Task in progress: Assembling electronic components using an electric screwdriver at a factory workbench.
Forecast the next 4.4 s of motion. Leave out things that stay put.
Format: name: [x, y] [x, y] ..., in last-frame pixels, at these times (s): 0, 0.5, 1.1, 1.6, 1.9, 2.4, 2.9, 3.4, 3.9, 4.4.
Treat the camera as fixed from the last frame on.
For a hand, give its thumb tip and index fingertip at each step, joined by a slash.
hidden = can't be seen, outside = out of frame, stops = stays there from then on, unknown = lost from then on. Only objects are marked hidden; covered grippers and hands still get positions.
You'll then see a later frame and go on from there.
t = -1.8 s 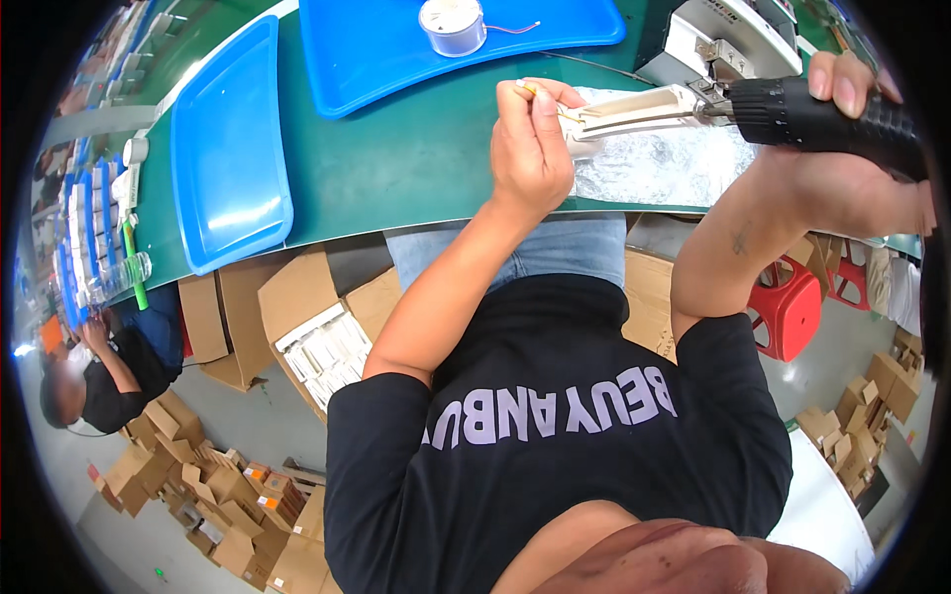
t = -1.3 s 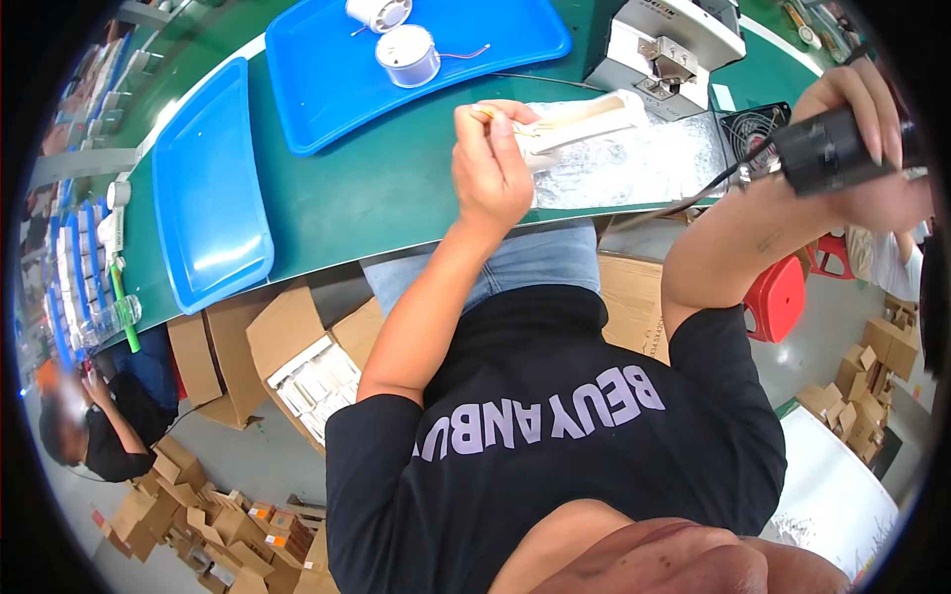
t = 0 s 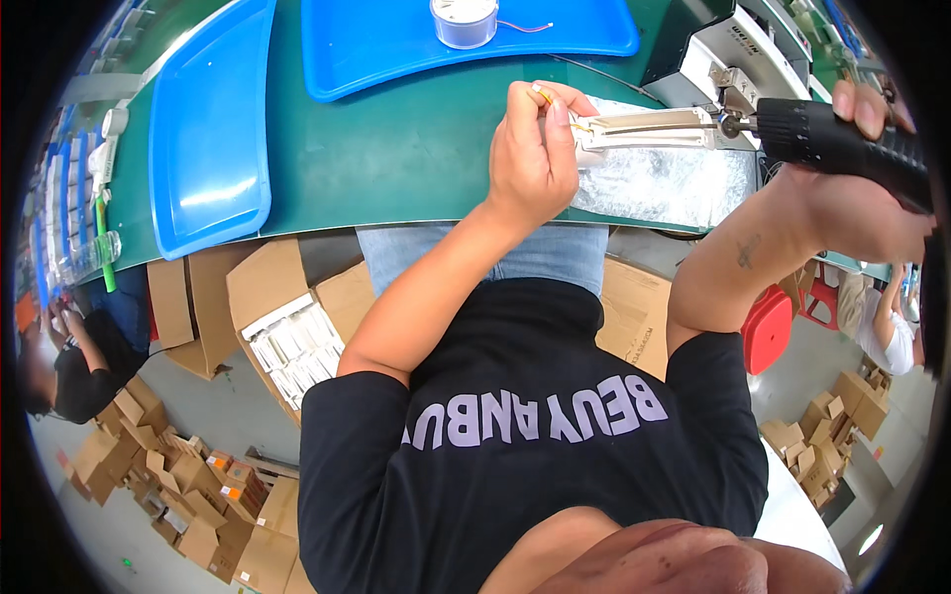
black electric screwdriver: [825, 137] [828, 146] [902, 228] [884, 114] [873, 125] stops
white handheld fan assembly: [632, 131] [624, 131] [580, 123] outside hidden hidden hidden hidden hidden hidden
bunch of white handle shells: hidden hidden hidden hidden hidden hidden hidden [342, 358] [232, 340] [193, 177]
left hand: [565, 104]/[560, 107] [559, 100]/[558, 103] [514, 91]/[516, 94] outside outside [351, 356]/[328, 366] [370, 345]/[326, 351] [354, 346]/[320, 358] [250, 325]/[218, 334] [240, 167]/[145, 196]

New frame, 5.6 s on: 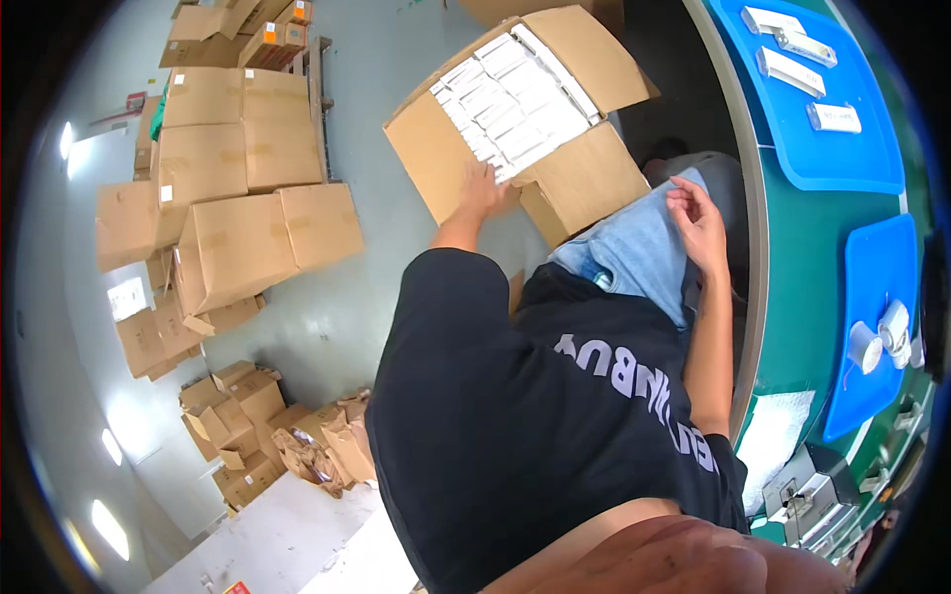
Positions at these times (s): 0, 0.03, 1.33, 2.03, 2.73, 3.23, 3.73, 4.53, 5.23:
bunch of white handle shells: hidden hidden [463, 197] [397, 189] [479, 180] [481, 174] [475, 168] [822, 88] [852, 111]
left hand: [510, 183]/[492, 165] [511, 184]/[493, 165] [471, 214]/[458, 183] [410, 181]/[403, 179] [498, 187]/[491, 153] [497, 193]/[489, 157] [492, 183]/[476, 155] [820, 111]/[824, 51] [549, 67]/[547, 66]
right hand: [672, 202]/[674, 180] [672, 202]/[673, 181] [626, 169]/[623, 159] [635, 174]/[633, 164] [637, 175]/[635, 166] [634, 178]/[631, 172] [637, 174]/[635, 168] [628, 180]/[626, 172] [584, 146]/[585, 131]

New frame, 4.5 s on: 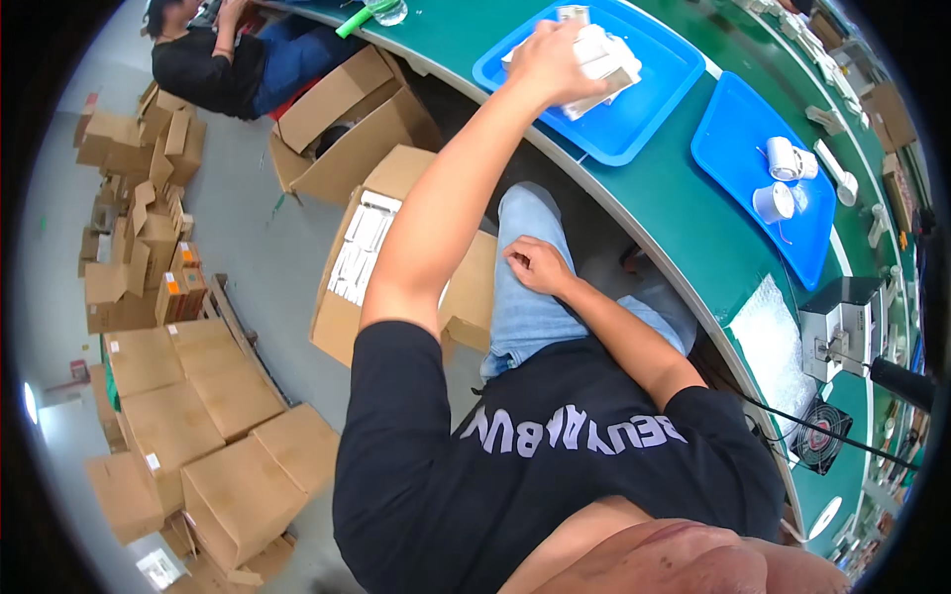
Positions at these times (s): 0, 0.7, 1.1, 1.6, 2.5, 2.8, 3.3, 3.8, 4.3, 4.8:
bunch of white handle shells: [599, 62] [633, 54] hidden hidden hidden hidden hidden hidden hidden hidden
small stack of white handle shells: hidden [430, 213] [426, 211] [432, 227] [653, 75] [639, 72] [610, 76] hidden hidden hidden
left hand: [607, 85]/[580, 31] [406, 209]/[404, 209] [411, 200]/[413, 209] [437, 241]/[441, 243] [449, 290]/[439, 292] [460, 310]/[431, 311] [392, 371]/[373, 375] [342, 331]/[332, 333] [340, 330]/[334, 321] [345, 331]/[334, 323]
right hand: [516, 261]/[511, 256] [468, 258]/[462, 245] [448, 250]/[449, 230] [452, 239]/[450, 230] [652, 85]/[673, 59] [637, 71]/[645, 49] [562, 143]/[551, 129] [515, 168]/[505, 164] [459, 236]/[450, 232] [474, 265]/[465, 260]

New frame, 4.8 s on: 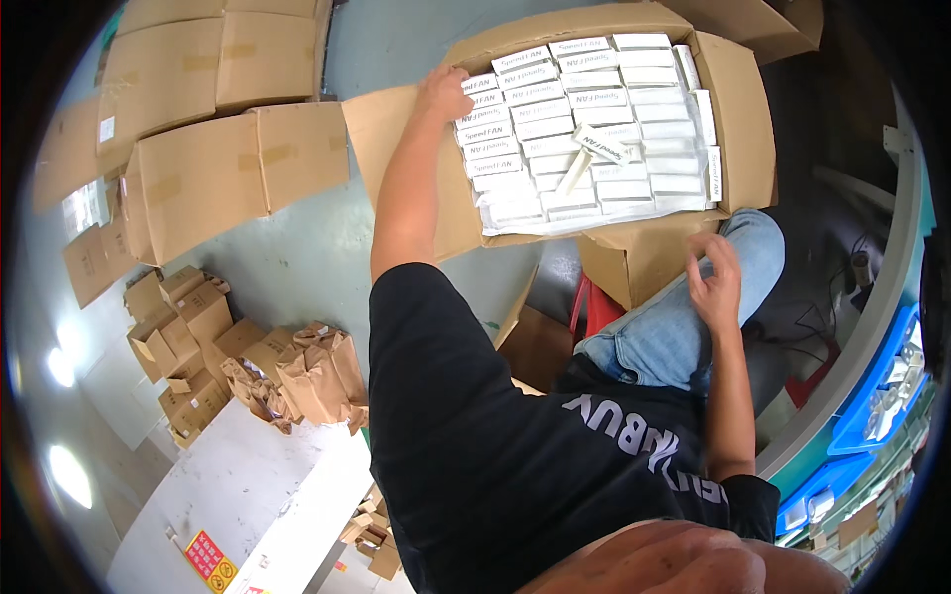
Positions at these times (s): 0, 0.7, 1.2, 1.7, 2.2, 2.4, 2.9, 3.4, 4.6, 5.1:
bunch of white handle shells: [475, 89] [514, 67] [515, 54] [584, 147] [593, 147] [613, 144] [634, 152] [634, 152] [634, 152] hidden
translucent plastic sheet with handle shells: [580, 157] [580, 157] [580, 157] [580, 157] [580, 157] [580, 157] [580, 157] [580, 157] [593, 151] [604, 155]
left hand: [470, 99]/[464, 78] [535, 76]/[523, 46] [530, 73]/[498, 41] [590, 151]/[580, 104] [573, 140]/[563, 104] [583, 129]/[578, 94] [580, 62]/[565, 30] [611, 112]/[601, 69] [641, 65]/[640, 60] [638, 64]/[634, 60]
right hand: [696, 256]/[696, 243] [683, 261]/[686, 248] [677, 262]/[681, 248] [677, 259]/[679, 244] [676, 258]/[678, 245] [676, 259]/[678, 245] [670, 261]/[672, 247] [670, 261]/[673, 247] [685, 194]/[693, 180] [686, 175]/[694, 164]

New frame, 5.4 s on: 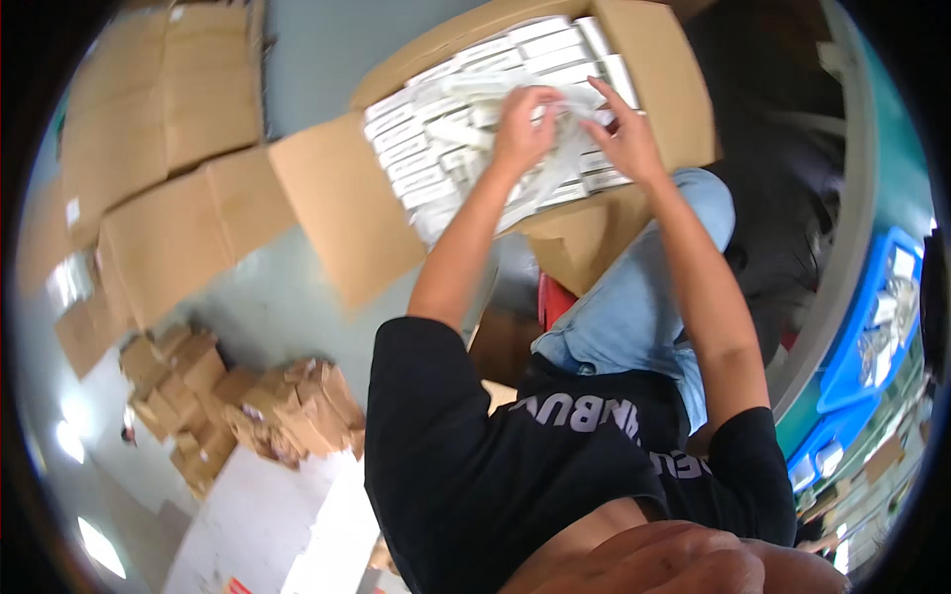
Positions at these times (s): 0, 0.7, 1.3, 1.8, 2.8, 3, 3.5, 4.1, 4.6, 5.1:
translucent plastic sheet with handle shells: [483, 141] [511, 146] [500, 123] [496, 118] [485, 122] [499, 112] [784, 108] [910, 314] [886, 277] [883, 306]
left hand: [557, 106]/[558, 99] [443, 230]/[437, 217] [394, 120]/[385, 117] [393, 104]/[385, 97] [382, 99]/[383, 102] [391, 77]/[391, 77] unknown
right hand: [586, 124]/[592, 86] [580, 98]/[585, 92] [568, 107]/[564, 101] [569, 112]/[564, 106] [591, 115]/[584, 107] [622, 127]/[616, 116] [909, 368]/[920, 353] [899, 412]/[904, 404] [868, 396]/[872, 389] [833, 448]/[851, 458]

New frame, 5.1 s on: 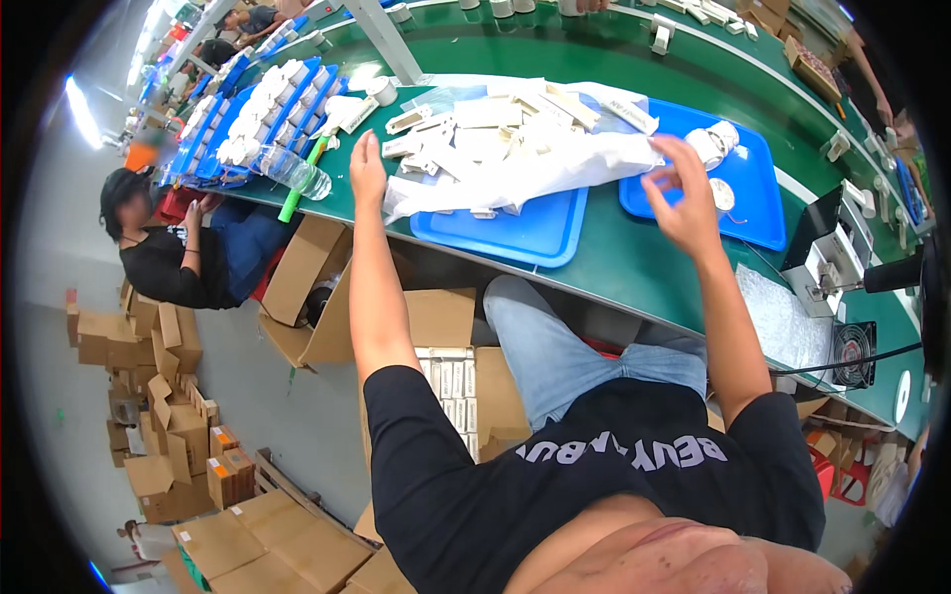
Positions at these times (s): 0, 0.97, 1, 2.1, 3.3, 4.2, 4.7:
white cylindrical fan head with wires: [719, 196] [719, 196] [719, 196] [691, 246] [742, 305] [758, 316] [754, 314]
white plastic handle shell: [630, 114] [630, 114] [630, 114] [621, 105] [820, 310] [784, 316] [783, 317]
left hand: [380, 135]/[381, 131] [674, 193]/[664, 173] [682, 193]/[675, 168] [690, 270]/[689, 228] [741, 307]/[741, 287] [739, 332]/[757, 284] [743, 335]/[767, 289]
right hand: [652, 186]/[655, 148] [674, 348]/[670, 341] [674, 347]/[670, 340] [635, 111]/[623, 85] [822, 324]/[832, 288] [762, 319]/[781, 301] [757, 318]/[775, 302]

